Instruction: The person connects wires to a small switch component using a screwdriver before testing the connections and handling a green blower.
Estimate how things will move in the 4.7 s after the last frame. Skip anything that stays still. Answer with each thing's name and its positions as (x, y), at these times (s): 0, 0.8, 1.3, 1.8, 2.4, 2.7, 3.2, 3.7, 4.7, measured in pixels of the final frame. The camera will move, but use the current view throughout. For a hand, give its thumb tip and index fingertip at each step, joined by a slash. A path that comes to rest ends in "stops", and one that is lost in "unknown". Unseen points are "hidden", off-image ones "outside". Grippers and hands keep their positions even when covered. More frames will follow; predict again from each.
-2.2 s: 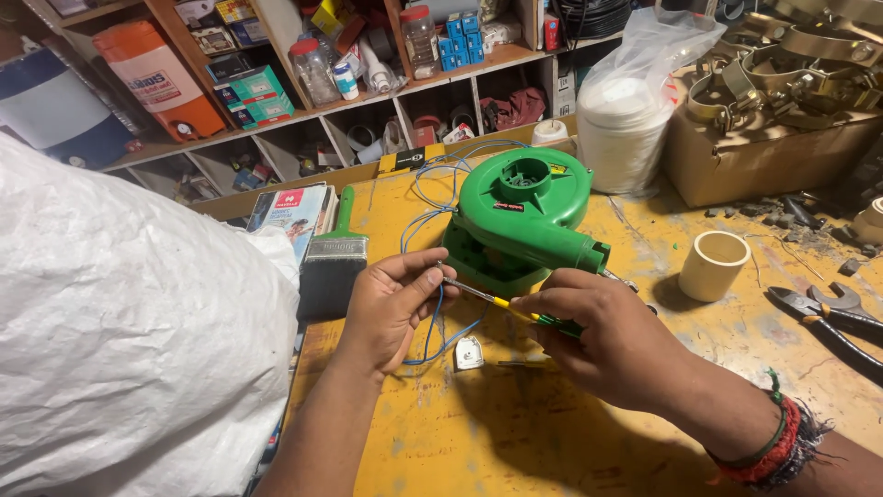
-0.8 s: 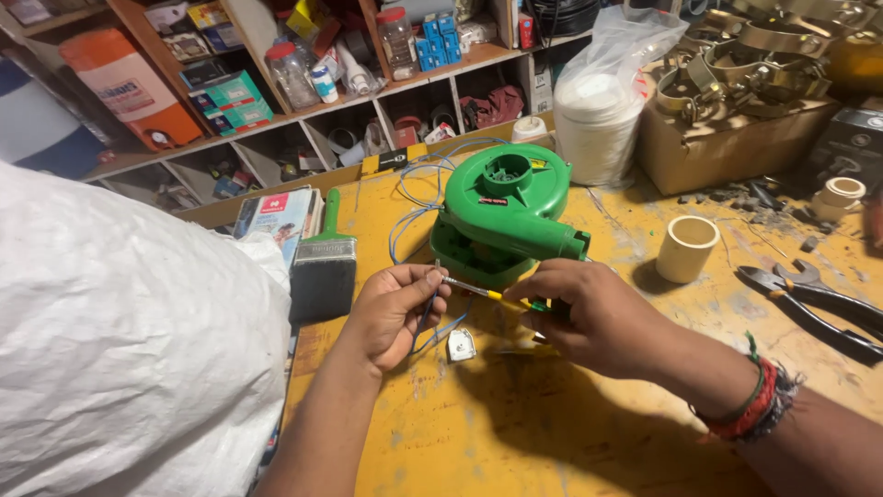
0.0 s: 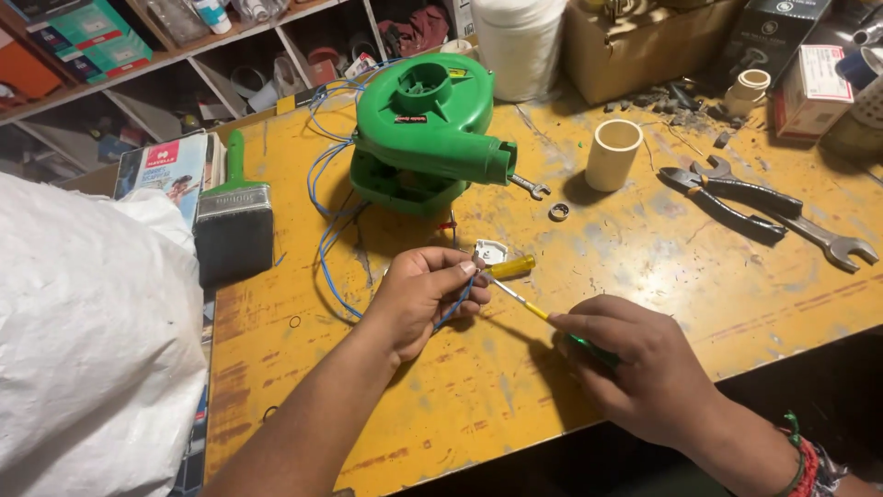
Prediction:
green-handled screwdriver with yellow shaft: (555, 323) (556, 322) (558, 324) (557, 322) (549, 320) (556, 316) (556, 320) (556, 322) (576, 286)
right hand: (571, 354)/(555, 323) (573, 350)/(557, 325) (573, 352)/(556, 324) (566, 349)/(557, 326) (561, 349)/(552, 327) (568, 342)/(559, 320) (563, 342)/(554, 322) (562, 342)/(553, 324) (592, 314)/(579, 283)

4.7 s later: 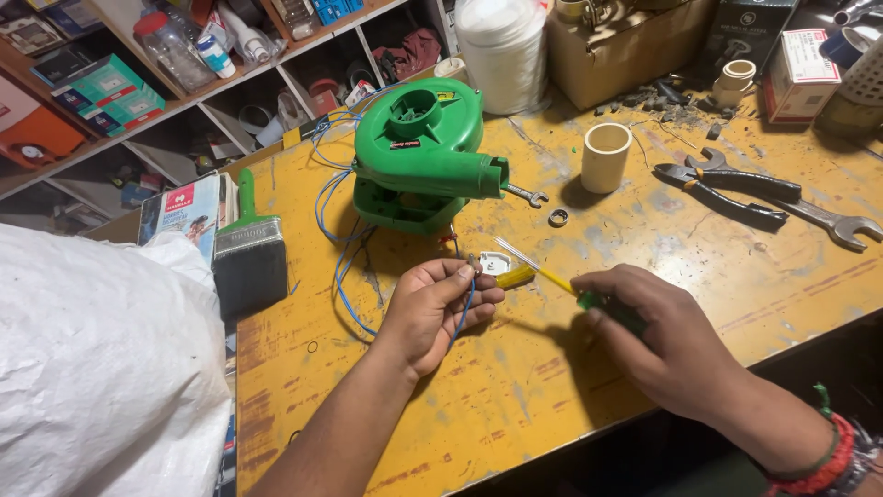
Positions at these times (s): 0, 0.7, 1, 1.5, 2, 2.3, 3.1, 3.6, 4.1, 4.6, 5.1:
green-handled screwdriver with yellow shaft: (575, 291) (567, 315) (568, 316) (565, 317) (559, 314) (562, 313) (556, 315) (579, 295) (629, 247) stops
blue wire with metal pin ends: (341, 293) (339, 294) (339, 295) (337, 298) (339, 296) (339, 297) (339, 297) (339, 299) (328, 299) (398, 352) (388, 371)
small red plastic connector piece: (447, 237) (447, 237) (447, 237) (447, 237) (447, 237) (447, 237) (447, 237) (447, 237) (447, 237) (447, 237) (422, 233)
left hand: (463, 266)/(473, 272) (464, 269)/(476, 274) (466, 269)/(478, 274) (473, 273)/(477, 276) (470, 270)/(475, 273) (469, 271)/(473, 276) (468, 272)/(472, 276) (458, 265)/(466, 264) (480, 287)/(478, 264) (434, 259)/(428, 249) (418, 263)/(417, 249)
right hand: (594, 317)/(578, 287) (590, 342)/(565, 312) (589, 344)/(565, 311) (590, 347)/(565, 316) (594, 348)/(563, 319) (589, 347)/(563, 313) (586, 351)/(558, 317) (597, 320)/(579, 294) (549, 282)/(536, 261) (513, 302)/(512, 312) (486, 348)/(489, 344)

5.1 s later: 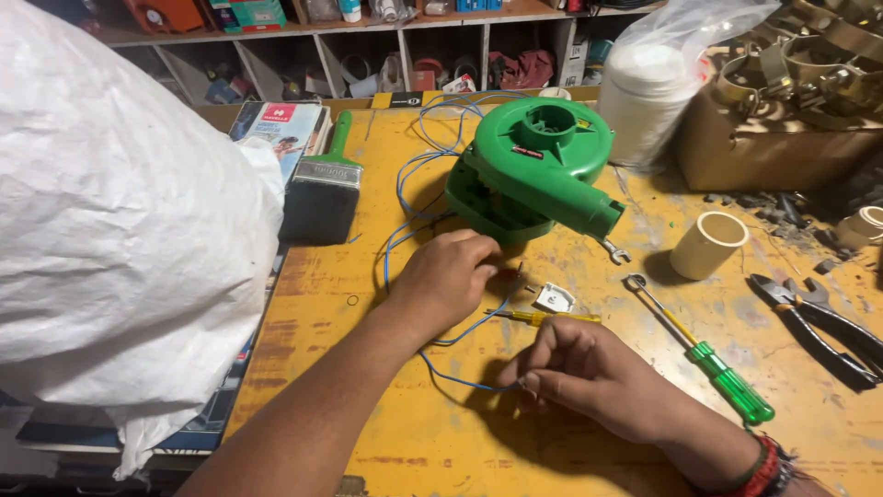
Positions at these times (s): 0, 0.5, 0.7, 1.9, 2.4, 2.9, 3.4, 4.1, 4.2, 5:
blue wire with metal pin ends: (428, 356) (465, 351) (488, 296) (522, 266) (531, 266) (518, 277) (514, 275) (510, 290) (512, 290) (506, 300)
small red plastic connector piece: (505, 245) (485, 231) (478, 226) (495, 217) (508, 226) (507, 251) (503, 254) stops
left hand: (492, 269)/(495, 256) (492, 255)/(495, 241) (480, 237)/(490, 216) (475, 219)/(483, 210) (490, 232)/(498, 221) (496, 264)/(505, 235) (493, 256)/(496, 232) (488, 250)/(497, 247) (486, 249)/(493, 244) (490, 257)/(498, 250)
right hand: (533, 378)/(536, 375) (567, 308)/(564, 315) (604, 273)/(597, 274) (538, 254)/(534, 259) (532, 253)/(532, 266) (531, 271)/(543, 269) (526, 263)/(534, 268) (528, 266)/(530, 259) (524, 261)/(529, 261) (519, 259)/(518, 268)

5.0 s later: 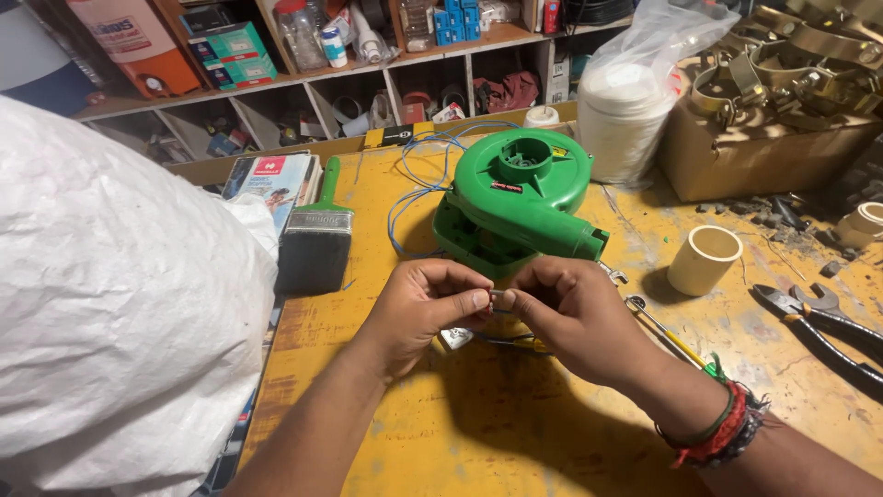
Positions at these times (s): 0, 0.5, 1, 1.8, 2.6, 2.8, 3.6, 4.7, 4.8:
blue wire with metal pin ends: (499, 340) (493, 360) (476, 345) (469, 331) (434, 296) stops
small red plastic connector piece: (491, 298) hidden hidden (446, 321) (478, 342) (474, 345) (478, 349) stops
left hand: (480, 296)/(487, 287) (476, 310)/(483, 306) (448, 308)/(454, 296) (431, 316)/(441, 304) (464, 339)/(465, 327) (461, 340)/(465, 330) (465, 346)/(468, 336) (468, 348)/(471, 335) (473, 350)/(476, 337)
right hand: (509, 298)/(509, 305) (506, 333)/(498, 316) (491, 327)/(494, 319) (498, 331)/(495, 323) (493, 345)/(491, 339) (492, 345)/(488, 338) (486, 358)/(496, 353) (496, 347)/(493, 341) (493, 350)/(494, 343)

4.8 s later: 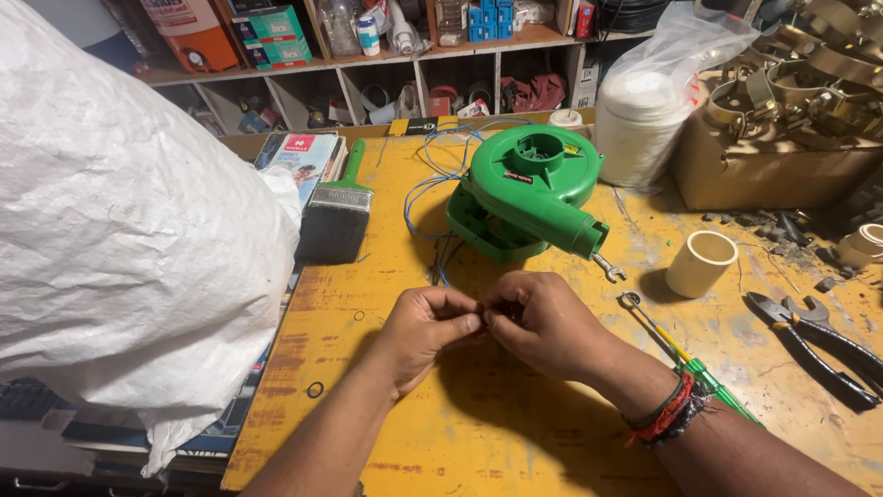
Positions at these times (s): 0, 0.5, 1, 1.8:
small red plastic connector piece: (483, 316) (474, 307) (466, 304) (467, 301)
left hand: (473, 318)/(477, 308) (462, 296)/(462, 286) (456, 292)/(454, 283) (465, 306)/(467, 300)

